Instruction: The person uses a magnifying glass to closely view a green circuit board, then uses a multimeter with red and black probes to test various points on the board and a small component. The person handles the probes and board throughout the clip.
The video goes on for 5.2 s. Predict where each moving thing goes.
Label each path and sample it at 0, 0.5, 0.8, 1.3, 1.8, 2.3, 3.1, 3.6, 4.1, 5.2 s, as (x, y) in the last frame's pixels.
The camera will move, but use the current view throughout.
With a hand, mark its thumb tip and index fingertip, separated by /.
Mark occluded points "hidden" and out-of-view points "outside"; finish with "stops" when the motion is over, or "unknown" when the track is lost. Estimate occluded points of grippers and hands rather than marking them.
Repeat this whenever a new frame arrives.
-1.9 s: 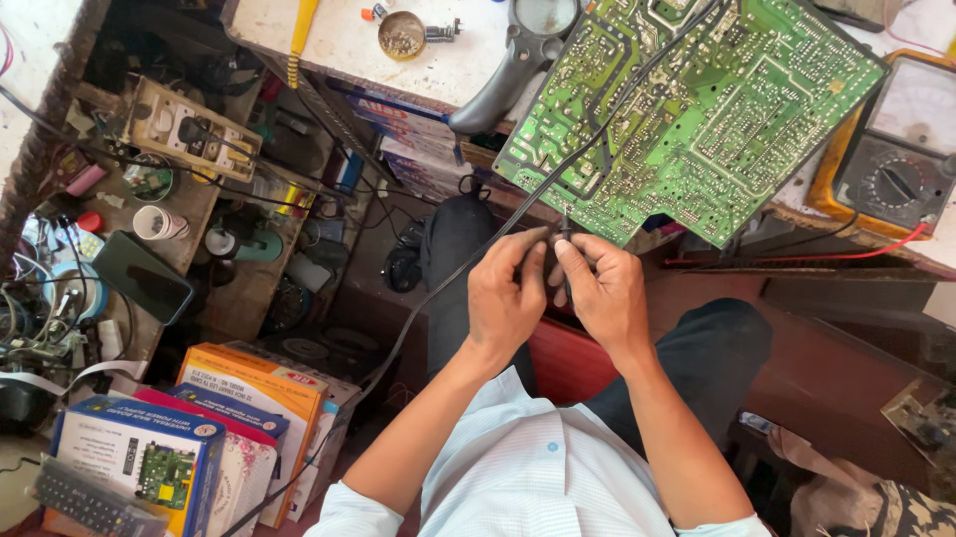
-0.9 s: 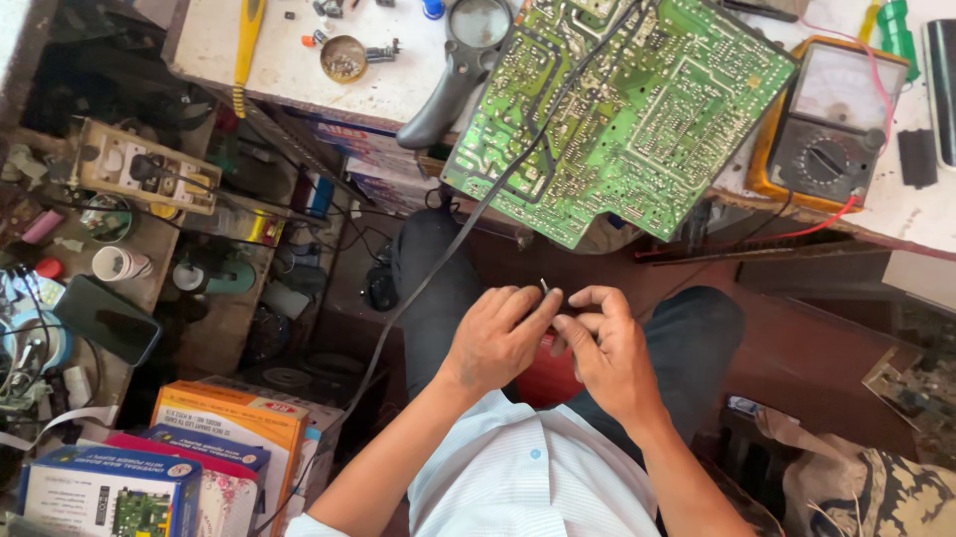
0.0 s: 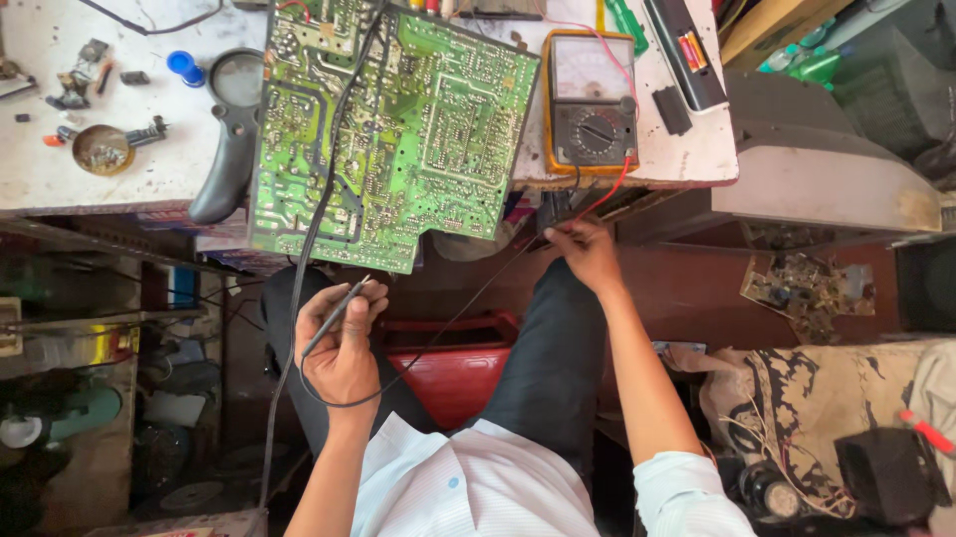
black multimeter probe: (342, 306) (351, 311) (351, 315) (344, 324) (410, 305) (387, 317) (397, 329) (335, 296) (339, 295) (353, 292)
red multimeter probe: hidden hidden hidden (674, 272) (487, 295) (480, 297) (456, 301) (467, 283) (432, 286) (426, 286)
left hand: (357, 302)/(345, 288) (370, 298)/(364, 286) (369, 305)/(364, 293) (361, 315)/(357, 312) (410, 310)/(398, 294) (401, 312)/(388, 306) (412, 316)/(397, 304) (349, 284)/(347, 273) (360, 279)/(361, 273) (375, 276)/(369, 270)
right hand: (554, 234)/(561, 226) (620, 300)/(623, 300) (620, 327)/(615, 332) (689, 296)/(660, 282) (486, 312)/(479, 303) (467, 324)/(464, 309) (446, 332)/(442, 312) (466, 290)/(472, 273) (424, 281)/(429, 280) (412, 275)/(422, 276)

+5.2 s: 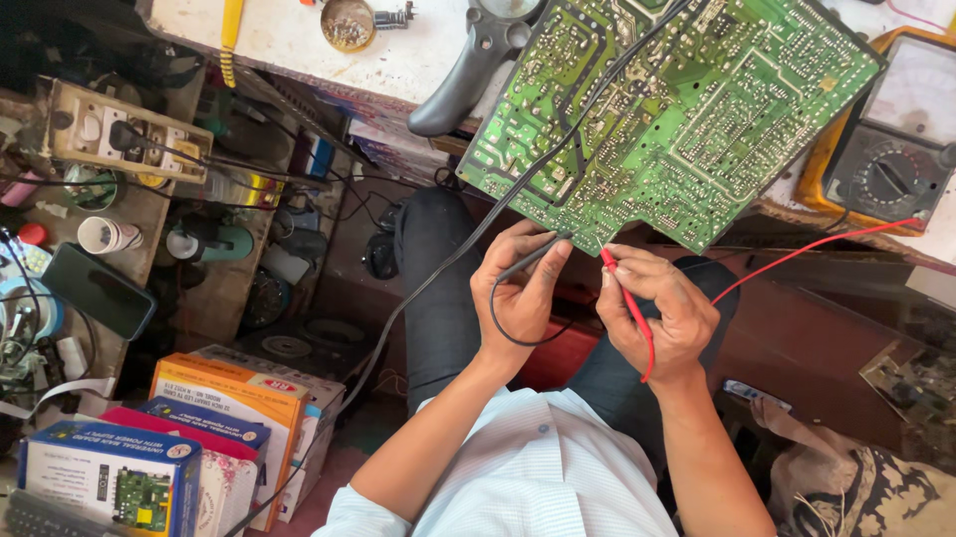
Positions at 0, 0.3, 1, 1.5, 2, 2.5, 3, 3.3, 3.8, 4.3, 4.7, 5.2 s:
black multimeter probe: (533, 257) (539, 257) (536, 254) (538, 257) (546, 263) (548, 264) (552, 265) (550, 267) (544, 268) (555, 271) (552, 281) (554, 279)
red multimeter probe: (621, 285) (622, 284) (608, 271) (611, 274) (641, 252) (635, 246) (637, 236) (639, 237) (638, 234) (647, 246) stops
left hand: (564, 251)/(557, 241) (569, 251)/(557, 239) (567, 246)/(552, 235) (567, 248)/(554, 237) (571, 251)/(558, 237) (573, 250)/(559, 236) (576, 253)/(562, 239) (574, 254)/(561, 241) (576, 253)/(562, 237) (575, 261)/(568, 244) (578, 263)/(567, 248) (580, 269)/(570, 250)
right hand: (608, 267)/(625, 274) (608, 265)/(625, 272) (593, 255)/(608, 263) (596, 259)/(613, 264) (618, 246)/(630, 233) (620, 233)/(618, 228) (626, 222)/(618, 223) (630, 222)/(621, 228) (626, 223)/(618, 224) (629, 235)/(623, 235) (634, 236)/(626, 237) (635, 240)/(625, 243)

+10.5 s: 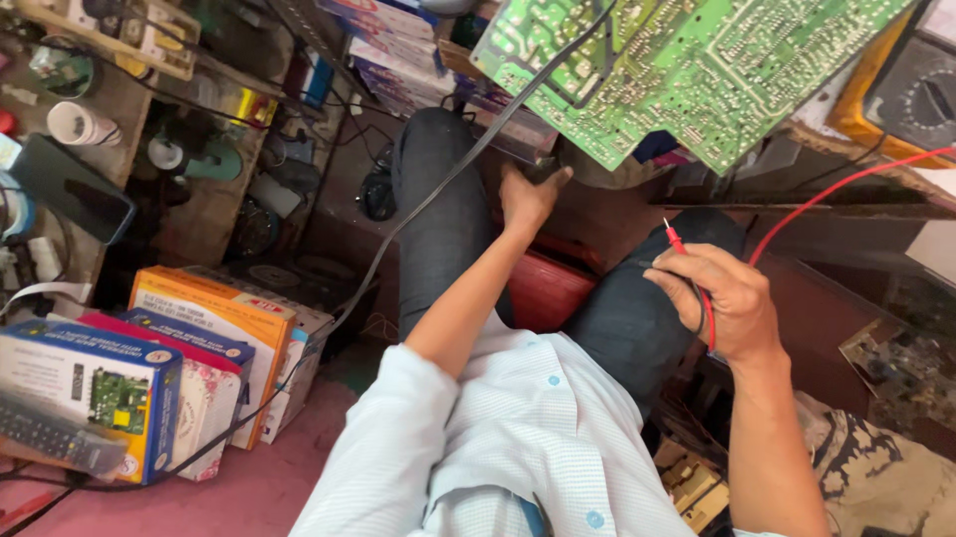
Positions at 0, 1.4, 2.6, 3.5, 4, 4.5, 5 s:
black multimeter probe: (690, 283) (621, 228) (574, 200) (556, 160) (553, 157) (580, 180) (581, 184)
red multimeter probe: (684, 257) (667, 228) (600, 217) (569, 186) (564, 189) (598, 211) (604, 223)
small green circuit module: (541, 169) (561, 211) hidden hidden hidden hidden hidden
left hand: (565, 173)/(519, 159) (554, 210)/(560, 214) (559, 173)/(562, 177) (537, 133)/(544, 132) (525, 126)/(547, 136) (528, 136)/(550, 138) (545, 170)/(559, 158)
right hand: (653, 273)/(665, 259) (621, 246)/(643, 234) (567, 227)/(586, 202) (549, 168)/(557, 166) (553, 180)/(555, 162) (572, 192)/(584, 187) (576, 203)/(588, 200)

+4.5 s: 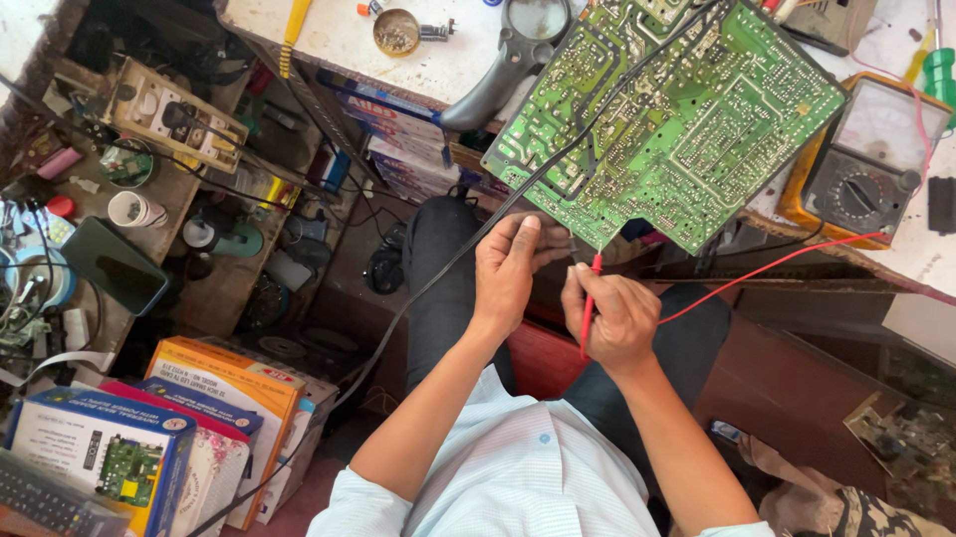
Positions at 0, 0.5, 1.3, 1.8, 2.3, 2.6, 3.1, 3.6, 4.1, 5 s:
black multimeter probe: (577, 260) (577, 263) (548, 264) (549, 261) (549, 250) (550, 251) (549, 254) (539, 254) (525, 260) (535, 256)
red multimeter probe: (593, 286) (599, 297) (655, 278) (645, 269) (638, 263) (643, 257) (646, 256) outside (923, 214) (908, 199)
multimeter rotary dial: (860, 197) (860, 197) (860, 197) (860, 197) (860, 197) (860, 197) (860, 197) (860, 197) (882, 218) (862, 207)
left hand: (530, 221)/(549, 223) (546, 250)/(557, 239) (568, 257)/(558, 235) (575, 252)/(566, 237) (579, 243)/(571, 231) (580, 244)/(569, 228) (578, 243)/(569, 228) (564, 246)/(560, 231) (553, 244)/(552, 232) (558, 250)/(555, 246)
right hand: (570, 269)/(580, 266) (573, 279)/(584, 277) (647, 274)/(665, 258) (637, 262)/(646, 260) (628, 252)/(639, 250) (633, 247)/(645, 246) (640, 249)/(652, 244) (945, 242)/(943, 236) (870, 203)/(894, 212) (864, 196)/(878, 203)

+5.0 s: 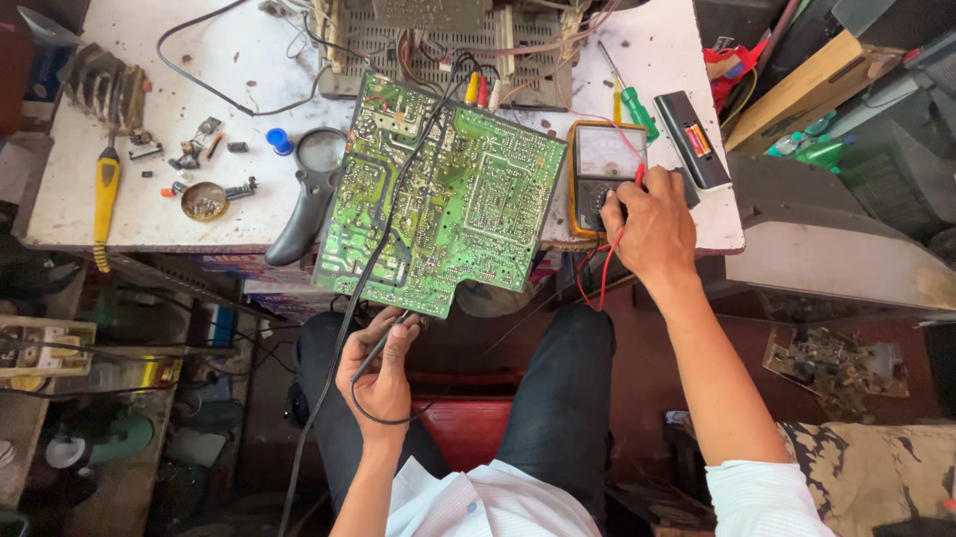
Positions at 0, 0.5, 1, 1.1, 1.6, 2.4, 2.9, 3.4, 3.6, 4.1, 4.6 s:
red multimeter probe: (635, 191) (645, 192) (649, 212) (640, 217) (603, 257) (582, 274) (481, 247) (437, 207) stops
right hand: (608, 198)/(621, 199) (613, 204)/(624, 192) (618, 205)/(625, 208) (618, 216)/(617, 218) (597, 259)/(610, 253) (577, 270)/(586, 267) (481, 250)/(484, 239) (431, 208)/(435, 201) stops

